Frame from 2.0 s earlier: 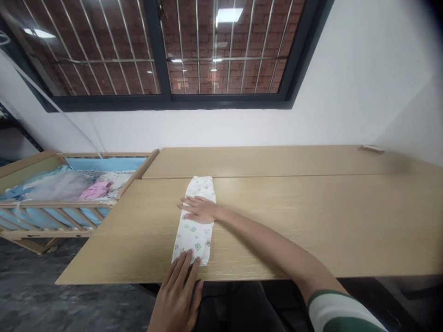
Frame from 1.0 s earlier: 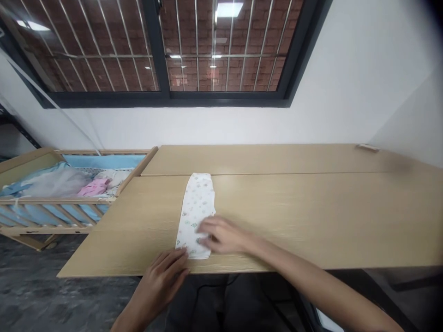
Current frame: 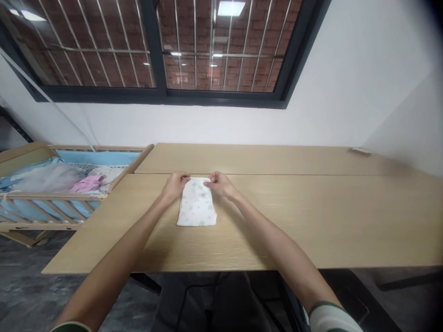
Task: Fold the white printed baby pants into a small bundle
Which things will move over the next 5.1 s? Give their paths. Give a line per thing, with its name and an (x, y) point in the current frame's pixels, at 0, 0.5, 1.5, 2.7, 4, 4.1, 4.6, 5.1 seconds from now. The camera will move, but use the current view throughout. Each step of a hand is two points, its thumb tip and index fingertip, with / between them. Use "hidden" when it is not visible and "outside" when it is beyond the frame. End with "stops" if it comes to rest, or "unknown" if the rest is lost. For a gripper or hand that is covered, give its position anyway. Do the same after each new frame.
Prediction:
left hand: (189, 177)/(191, 178) (198, 216)/(195, 208) (198, 235)/(193, 220) (186, 220)/(190, 219) (203, 207)/(198, 191) (201, 207)/(196, 191) (198, 211)/(190, 192) (190, 201)/(192, 195)
right hand: (204, 183)/(209, 179) (194, 196)/(191, 184) (186, 192)/(184, 182) (214, 226)/(205, 218) (200, 203)/(197, 190) (201, 203)/(200, 190) (209, 203)/(209, 187) (211, 198)/(207, 188)

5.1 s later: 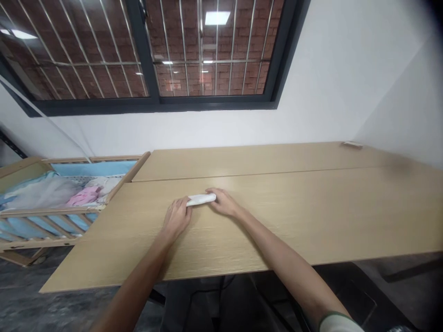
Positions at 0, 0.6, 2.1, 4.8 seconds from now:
left hand: (189, 206)/(191, 200) (198, 210)/(194, 202) (208, 226)/(209, 211) unknown
right hand: (210, 201)/(206, 191) (201, 191)/(205, 182) (200, 191)/(197, 185) outside/(97, 315)

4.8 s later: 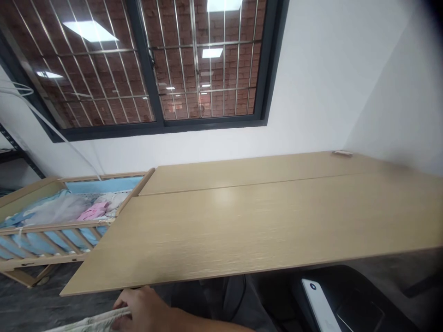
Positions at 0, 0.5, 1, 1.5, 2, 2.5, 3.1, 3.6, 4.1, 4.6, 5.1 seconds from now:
white printed baby pants: (90, 324) (109, 283) (200, 228) (206, 238) (204, 233) (207, 223) (207, 224) (207, 223) (192, 222) (189, 233) (187, 228)
right hand: outside/(110, 313) (163, 235)/(152, 228) (223, 189)/(216, 185) (225, 201)/(222, 199) (222, 201)/(216, 198) (223, 194)/(220, 190) (220, 191)/(224, 192) (221, 193)/(225, 189) (198, 184)/(201, 180) (188, 194)/(187, 191) (160, 213)/(160, 204)

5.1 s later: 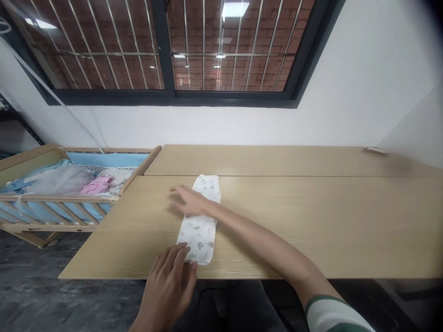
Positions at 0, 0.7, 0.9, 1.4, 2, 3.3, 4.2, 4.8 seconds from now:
white printed baby pants: (200, 222) (200, 222) (200, 222) (200, 222) (219, 216) (219, 205) stops
left hand: (191, 264)/(192, 250) (191, 282)/(196, 258) (191, 282)/(197, 259) (190, 282)/(197, 258) (210, 251)/(217, 241) (209, 178)/(210, 181) (228, 248)/(222, 237) (225, 244)/(216, 225)
right hand: (170, 201)/(170, 190) (185, 236)/(175, 222) (190, 215)/(183, 203) (198, 190)/(195, 181) (210, 183)/(205, 173) (223, 180)/(224, 179) (204, 234)/(186, 215) (207, 212)/(197, 202)

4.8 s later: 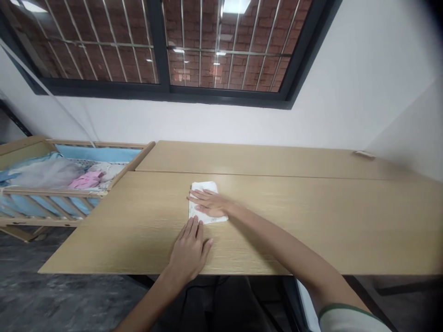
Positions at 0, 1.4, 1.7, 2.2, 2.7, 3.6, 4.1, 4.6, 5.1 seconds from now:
white printed baby pants: (206, 203) (212, 211) (212, 207) (213, 201) stops
left hand: (211, 239)/(204, 221) (197, 227)/(199, 225) (199, 208)/(198, 208) (199, 196)/(196, 193) (220, 210)/(214, 190) (213, 212)/(208, 193) (203, 205)/(208, 198) (204, 200)/(201, 190) (204, 201)/(199, 197)
right hand: (196, 208)/(187, 198) (226, 229)/(217, 224) (224, 204)/(224, 206) (223, 194)/(226, 188) (209, 209)/(206, 193) (218, 207)/(217, 189) (224, 206)/(216, 191) (213, 181)/(219, 171) (211, 180)/(214, 172)

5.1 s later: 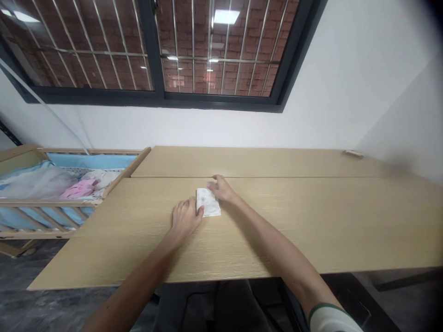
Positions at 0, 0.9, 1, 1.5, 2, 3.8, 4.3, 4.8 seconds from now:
white printed baby pants: hidden hidden hidden hidden hidden (83, 326) (44, 323) (181, 231)
left hand: (201, 205)/(196, 202) (219, 227)/(217, 215) (218, 227)/(217, 213) (216, 225)/(216, 211) (200, 204)/(193, 208) unknown
right hand: (207, 184)/(211, 176) (204, 207)/(195, 198) (204, 205)/(195, 196) (205, 194)/(200, 185) (210, 188)/(211, 186) outside/(112, 300) (128, 280)/(112, 273) (218, 178)/(205, 172)

